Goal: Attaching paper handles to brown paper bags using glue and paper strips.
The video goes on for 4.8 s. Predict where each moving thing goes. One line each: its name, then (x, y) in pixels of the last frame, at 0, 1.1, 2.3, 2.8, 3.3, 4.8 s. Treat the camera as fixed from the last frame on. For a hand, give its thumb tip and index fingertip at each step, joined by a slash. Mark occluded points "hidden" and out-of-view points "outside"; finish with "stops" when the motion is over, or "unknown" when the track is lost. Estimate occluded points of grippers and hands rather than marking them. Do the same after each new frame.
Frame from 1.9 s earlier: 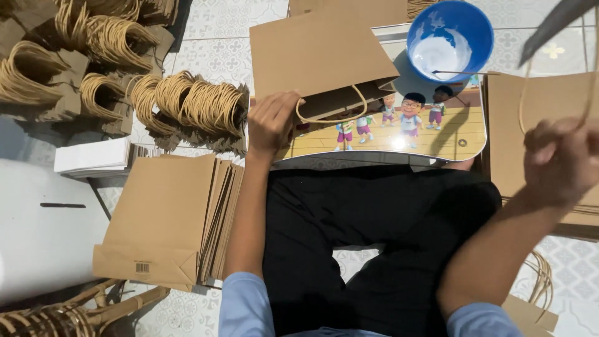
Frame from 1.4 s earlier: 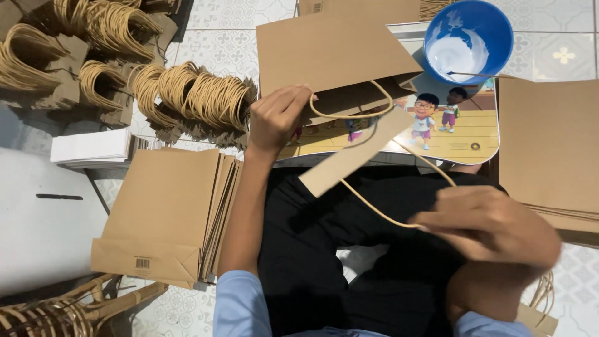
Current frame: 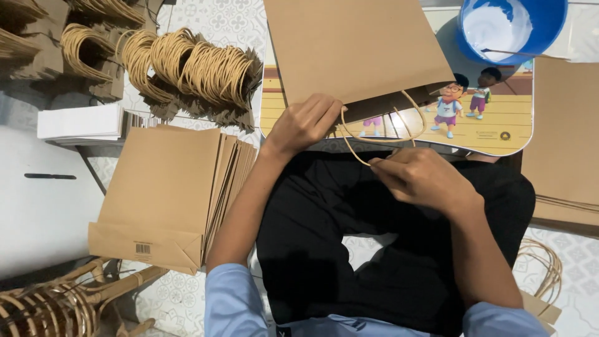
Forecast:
brown paper bag: (354, 42) (352, 54) stops
left hand: (337, 104)/(338, 101) (322, 126)/(326, 111) (314, 119)/(315, 114) stops
right hand: (382, 173)/(383, 176) (381, 178)/(385, 182) (379, 175)/(381, 179) (379, 175)/(371, 177) stops

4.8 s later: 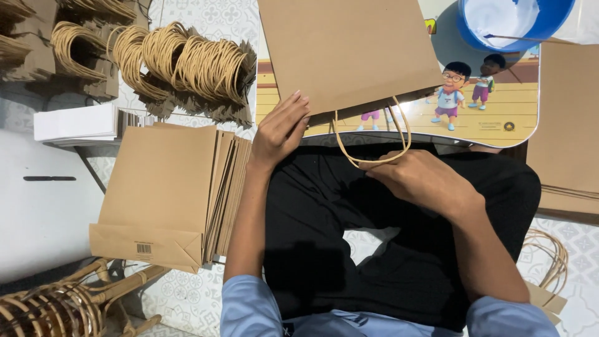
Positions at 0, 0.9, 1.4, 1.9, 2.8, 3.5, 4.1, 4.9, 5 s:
brown paper bag: (348, 47) (347, 48) (347, 48) (349, 47) (339, 38) (343, 38) (341, 32) (330, 36) (336, 35)
twisted paper handle with strip: (372, 138) (371, 138) (371, 138) (368, 142) (368, 142) (368, 142) (368, 142) (373, 111) (378, 108)
left hand: (307, 115)/(309, 108) (308, 114)/(310, 108) (308, 115)/(310, 109) (308, 120)/(309, 109) (332, 137)/(324, 113) (328, 117)/(327, 88) (324, 121)/(329, 88) (315, 131)/(327, 91) (321, 126)/(335, 89)
right hand: (376, 174)/(369, 175) (376, 174)/(370, 175) (377, 173)/(371, 176) (409, 190)/(398, 167) (384, 117)/(376, 101) (343, 130)/(331, 100) (340, 131)/(332, 98) (331, 151)/(341, 148) (328, 146)/(339, 142)

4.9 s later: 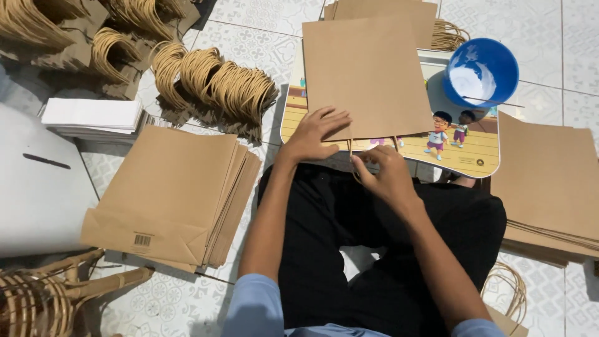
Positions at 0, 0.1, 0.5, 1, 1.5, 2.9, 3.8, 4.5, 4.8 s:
twisted paper handle with strip: (373, 150) (377, 148) (386, 155) (392, 160) (392, 161) (381, 168) stops
left hand: (335, 150)/(351, 119) (340, 148)/(355, 121) (346, 135)/(356, 114) (348, 142)/(358, 124) (348, 139)/(357, 124) (345, 141)/(352, 131) (346, 139)/(347, 134) (352, 137)/(343, 138) (351, 144)/(360, 130)
right hand: (354, 161)/(360, 161) (351, 158)/(358, 157) (355, 152)/(362, 155) (362, 147)/(365, 145) (363, 146)/(363, 146) (403, 133)/(399, 123) (401, 132)/(396, 129) (402, 136)/(396, 131) (375, 143)/(369, 127)

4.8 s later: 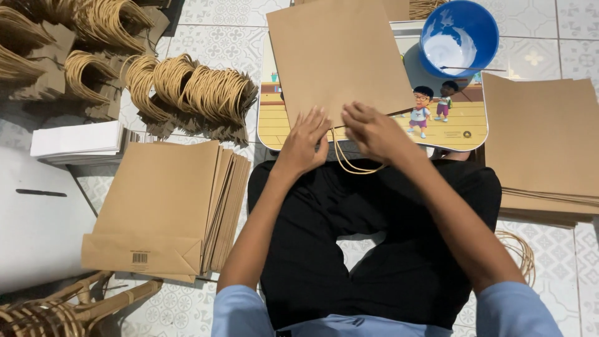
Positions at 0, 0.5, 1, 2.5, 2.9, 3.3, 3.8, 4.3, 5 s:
left hand: (325, 137)/(332, 120) (327, 146)/(327, 110) (324, 150)/(333, 115) (335, 133)/(350, 108) (334, 134)/(348, 118) (365, 130)/(372, 106) (366, 132)/(374, 105) (369, 133)/(370, 101) (375, 129)/(374, 102)
right hand: (348, 132)/(341, 116) (344, 137)/(342, 111) (362, 131)/(362, 110) (368, 129)/(376, 96) (370, 130)/(374, 97) (374, 124)/(374, 98) (376, 126)/(379, 103) (378, 130)/(380, 107) (377, 122)/(378, 105)

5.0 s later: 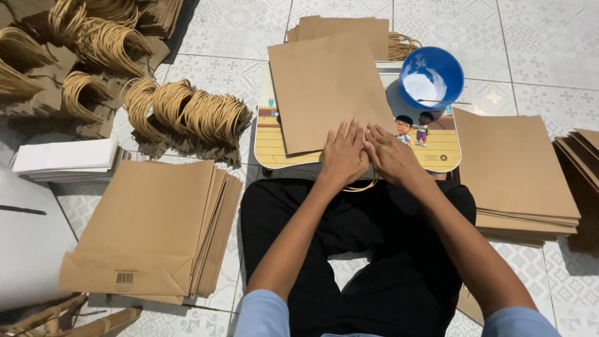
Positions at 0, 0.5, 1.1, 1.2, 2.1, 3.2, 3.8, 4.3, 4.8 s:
left hand: (363, 152)/(361, 128) (364, 154)/(361, 128) (367, 157)/(365, 134) (367, 153)/(364, 131) (314, 166)/(318, 141) (311, 174)/(321, 141) (321, 172)/(323, 139) (324, 172)/(327, 138) (309, 168)/(315, 157)
right hand: (365, 145)/(365, 131) (364, 141)/(364, 126) (370, 148)/(371, 132) (372, 148)/(371, 132) (370, 150)/(369, 134) (340, 152)/(340, 135) (332, 152)/(328, 137) (374, 122)/(369, 109) (389, 155)/(399, 139)

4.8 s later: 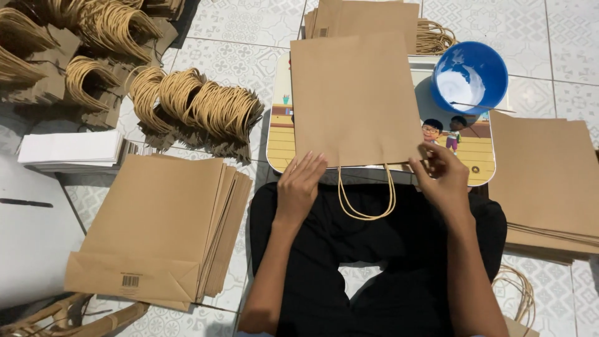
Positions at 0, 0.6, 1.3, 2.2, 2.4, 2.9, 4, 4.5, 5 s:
brown paper bag: (356, 101) (359, 106) (303, 151) (313, 189) (323, 185) (374, 89) (393, 43) stops
twisted paper handle with strip: (366, 191) (366, 191) (443, 126) (403, 178) (426, 184) (522, 85) hidden hidden hidden
left hand: (320, 172)/(328, 161) (334, 174)/(326, 158) (265, 221)/(269, 181) (249, 249)/(238, 233) (256, 244)/(246, 229) (290, 141)/(278, 124) (423, 182)/(434, 155) (530, 236)/(519, 227) (497, 229)/(510, 207)
right hand: (409, 163)/(422, 145) (413, 140)/(422, 134) (400, 196)/(390, 203) (386, 232)/(385, 216) (396, 238)/(399, 219) (447, 154)/(460, 137) (414, 199)/(422, 183) (532, 233)/(543, 229) (536, 232)/(533, 231)

